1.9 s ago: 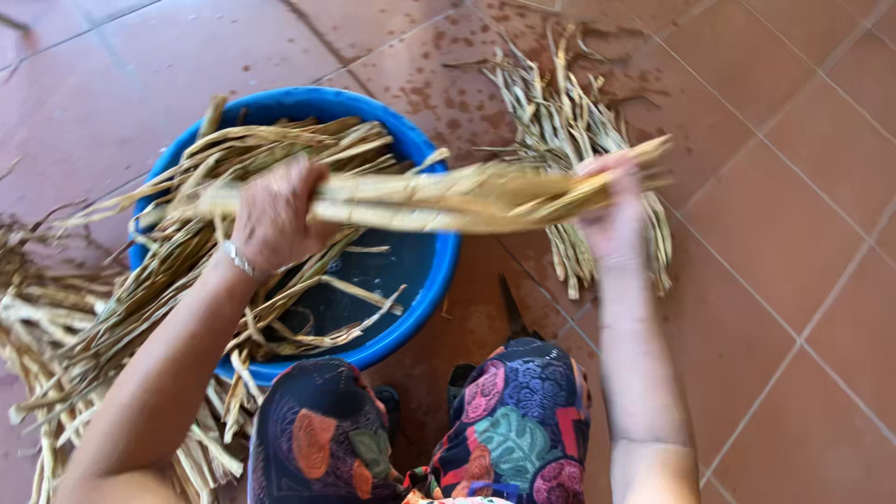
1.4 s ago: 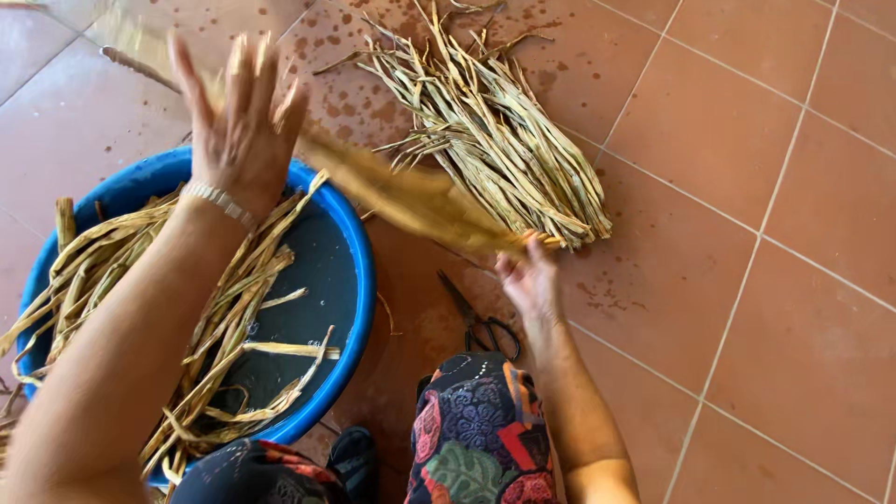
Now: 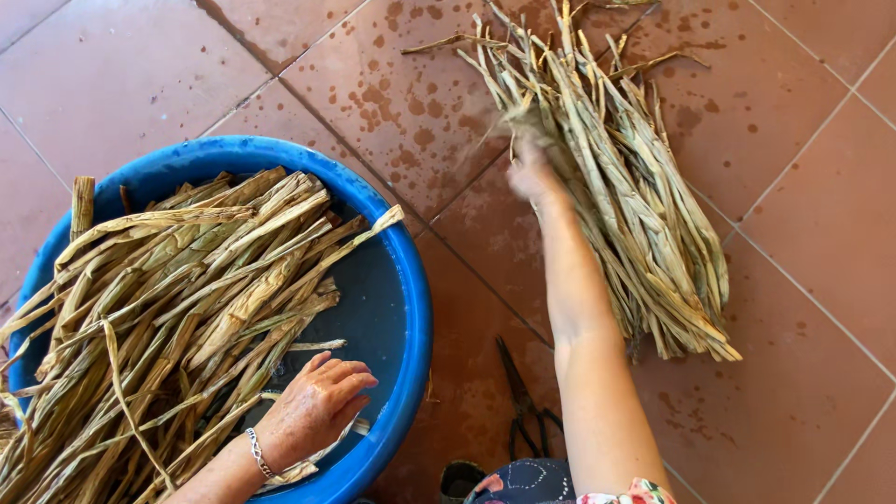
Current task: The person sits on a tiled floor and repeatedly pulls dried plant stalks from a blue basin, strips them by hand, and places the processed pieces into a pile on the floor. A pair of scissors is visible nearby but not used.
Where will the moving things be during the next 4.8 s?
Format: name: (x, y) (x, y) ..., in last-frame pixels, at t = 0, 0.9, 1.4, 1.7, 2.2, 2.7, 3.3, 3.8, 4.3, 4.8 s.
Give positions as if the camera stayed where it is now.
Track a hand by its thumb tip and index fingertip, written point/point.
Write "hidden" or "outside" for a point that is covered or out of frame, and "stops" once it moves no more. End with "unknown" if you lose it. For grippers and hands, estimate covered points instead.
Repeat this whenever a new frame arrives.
thick bundle of dried stalks: (616, 210) (599, 190) (676, 173) (618, 241) stops
thin bunch of dried stalks: hidden hidden hidden hidden hidden (368, 385) (343, 353) (382, 332) (386, 345) (373, 368)
left hand: (361, 404)/(370, 385) (425, 400)/(433, 388) (441, 396)/(448, 385) (445, 417)/(452, 405) (290, 376)/(291, 363) (350, 379)/(345, 364) (345, 353)/(353, 345) (365, 355)/(372, 362) (316, 434)/(315, 439) (226, 457)/(229, 453)
right hand: (520, 165)/(524, 135) (577, 281)/(600, 226) (678, 250)/(704, 203) (567, 309)/(574, 279) (475, 423)/(466, 381) (397, 422)/(395, 393) (356, 335)/(344, 329) (400, 274)/(389, 284) (499, 219)/(484, 227) (450, 236)/(442, 249)

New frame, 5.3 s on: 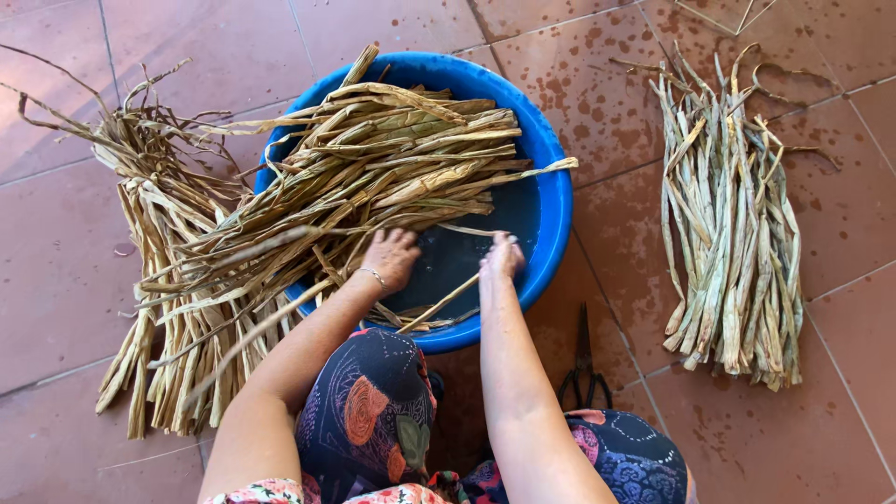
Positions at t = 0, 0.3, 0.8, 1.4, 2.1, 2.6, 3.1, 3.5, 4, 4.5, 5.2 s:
thin bunch of dried stalks: (445, 301) (480, 282) (512, 260) (498, 268) (460, 293) (463, 268) (504, 239) (542, 213) (458, 271) (495, 267) (467, 253)
left hand: (405, 261)/(413, 253) (431, 229)/(428, 224) (516, 237)/(508, 243) (413, 286)/(404, 292) (396, 227)/(395, 223) (441, 246)/(443, 249) (416, 223)/(416, 226) (330, 197)/(326, 192) (342, 184)/(341, 183) (430, 248)/(418, 260) (460, 224)/(465, 213)
right hand: (503, 225)/(503, 234) (529, 198)/(530, 200) (572, 199)/(560, 203) (634, 227)/(620, 225) (468, 228)/(471, 229) (481, 217)/(479, 215) (584, 186)/(580, 185) (655, 164)/(640, 149) (468, 219)/(457, 215) (500, 215)/(505, 201) (466, 209)/(469, 203)

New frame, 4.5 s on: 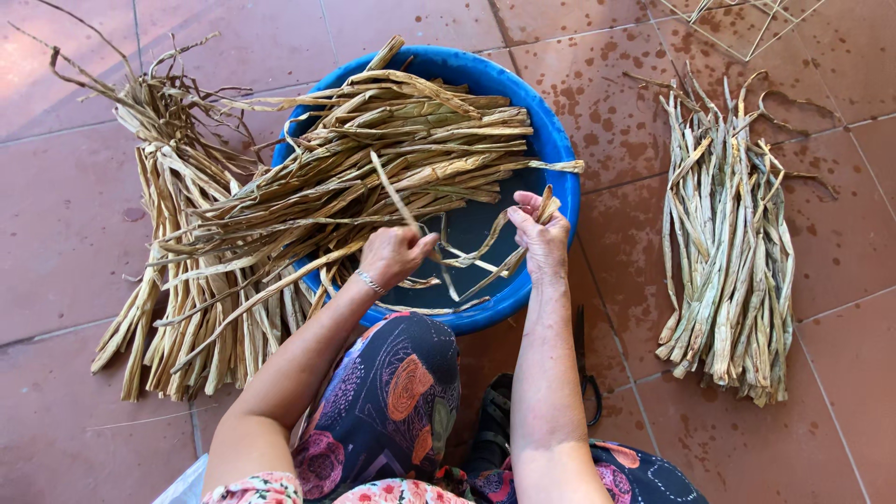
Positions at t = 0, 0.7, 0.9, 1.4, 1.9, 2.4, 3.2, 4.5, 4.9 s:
thin bunch of dried stalks: (501, 262) (476, 244) (468, 246) (457, 263) (513, 252) (566, 223) (473, 260) (521, 198) (522, 203)
left hand: (439, 238)/(426, 250) (472, 215)/(477, 205) (457, 199)/(464, 196) (463, 236)/(465, 240) (468, 267)/(457, 272) (394, 233)/(400, 215) (453, 226)/(463, 205) (532, 155)/(537, 160) (533, 165)/(529, 186)
right hand: (510, 211)/(516, 199) (480, 201)/(482, 195) (480, 197)/(482, 193) (491, 217)/(485, 218) (616, 225)/(601, 232) (706, 203)/(684, 196) (477, 221)/(470, 218) (545, 141)/(536, 142) (552, 145)/(539, 150)

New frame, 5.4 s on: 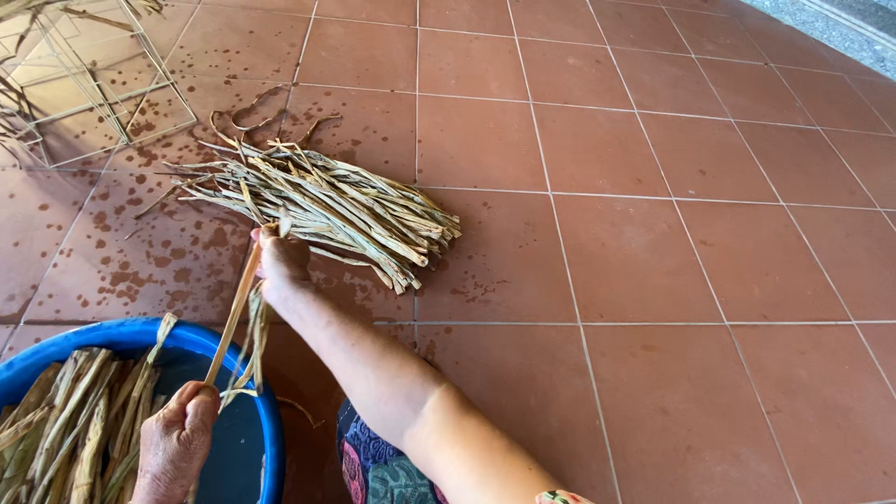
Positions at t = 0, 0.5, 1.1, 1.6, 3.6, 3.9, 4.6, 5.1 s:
thin bunch of dried stalks: (241, 322) (241, 312) (278, 307) (286, 302) (184, 345) (223, 351) (277, 314) (239, 351)
long pale dried stalk: hidden hidden hidden hidden hidden (204, 363) (81, 403) outside
left hand: (201, 391)/(213, 391) (197, 399)/(205, 399) (185, 429)/(190, 425) (195, 436)/(194, 435) (167, 374)/(184, 387) (177, 415)/(195, 425) (72, 468)/(81, 461) outside
right hand: (254, 233)/(246, 238) (277, 223)/(269, 228) (339, 205)/(335, 211) (353, 193)/(344, 197) (158, 295)/(157, 304) (222, 264)/(219, 270) (254, 221)/(262, 220) (205, 240)/(192, 258)

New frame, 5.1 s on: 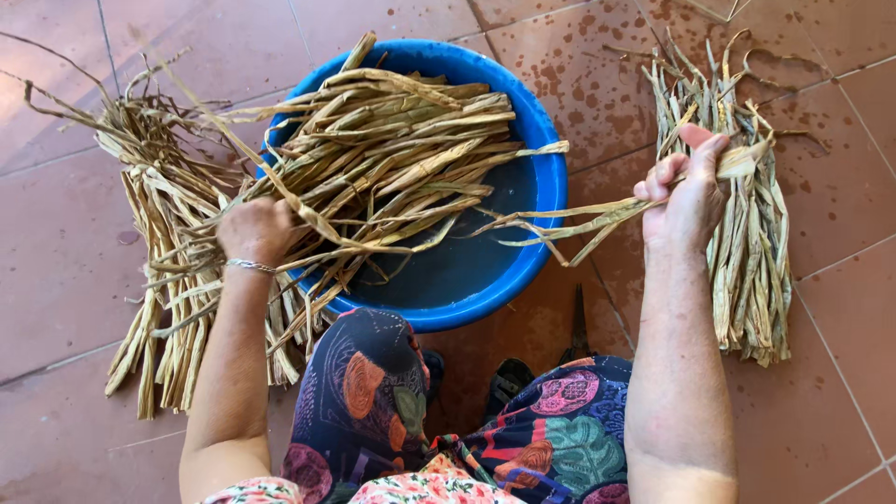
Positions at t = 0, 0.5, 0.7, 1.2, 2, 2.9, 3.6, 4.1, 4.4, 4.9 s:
thin bunch of dried stalks: (602, 217) (544, 249) (534, 240) (542, 233) (626, 232) (565, 237) (541, 222) (518, 243) (508, 243) (575, 216)
left hand: (299, 195)/(286, 217) (447, 207)/(443, 203) (477, 196)/(475, 194) (546, 188)/(548, 206) (476, 252)/(465, 266) (406, 193)/(403, 187) (466, 206)/(475, 213) (527, 182)/(531, 182) (534, 191)/(529, 202) (519, 237)/(519, 256)
right hand: (725, 134)/(684, 130) (543, 176)/(529, 188) (521, 184)/(514, 188) (572, 158)/(563, 161) (802, 218)/(782, 213) (580, 159)/(575, 159) (582, 149)/(574, 143) (537, 170)/(528, 163) (552, 159)/(539, 163) (657, 163)/(645, 164)

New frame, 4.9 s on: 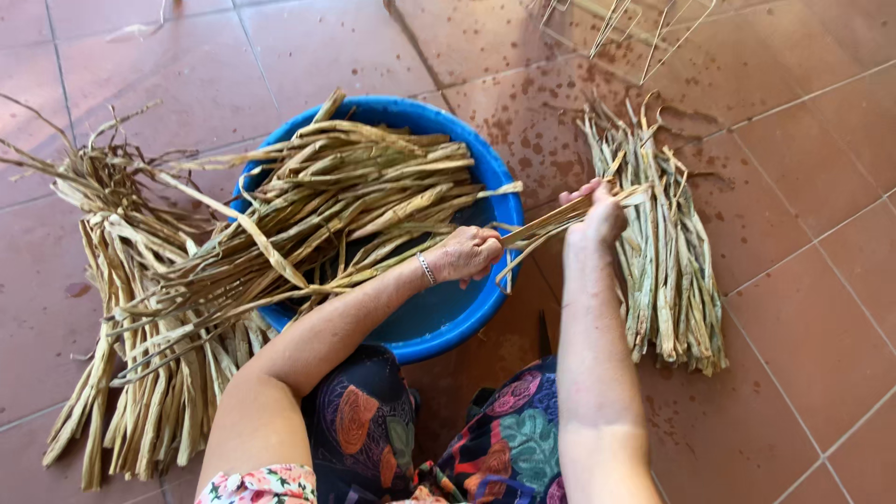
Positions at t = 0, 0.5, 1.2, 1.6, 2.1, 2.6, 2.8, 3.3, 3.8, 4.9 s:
thin bunch of dried stalks: (543, 228) (567, 235) (563, 222) (492, 234) (500, 268) (489, 255) (512, 244) (539, 223) (547, 233) (545, 218)
left hand: (497, 246)/(498, 265) (489, 263)/(485, 278) (415, 290)/(416, 292) (411, 240)/(413, 234) (450, 216)/(449, 215) (512, 204)/(519, 209) (517, 217)/(516, 233) (502, 242)/(501, 257) (499, 253)/(490, 269) (414, 243)/(416, 239)
right hand: (606, 182)/(596, 183) (664, 203)/(660, 201) (652, 174)/(635, 175) (520, 180)/(517, 178) (512, 199)/(505, 202) (527, 188)/(510, 186) (554, 180)/(542, 183) (598, 176)/(586, 177) (634, 184)/(624, 184) (609, 164)/(604, 160)

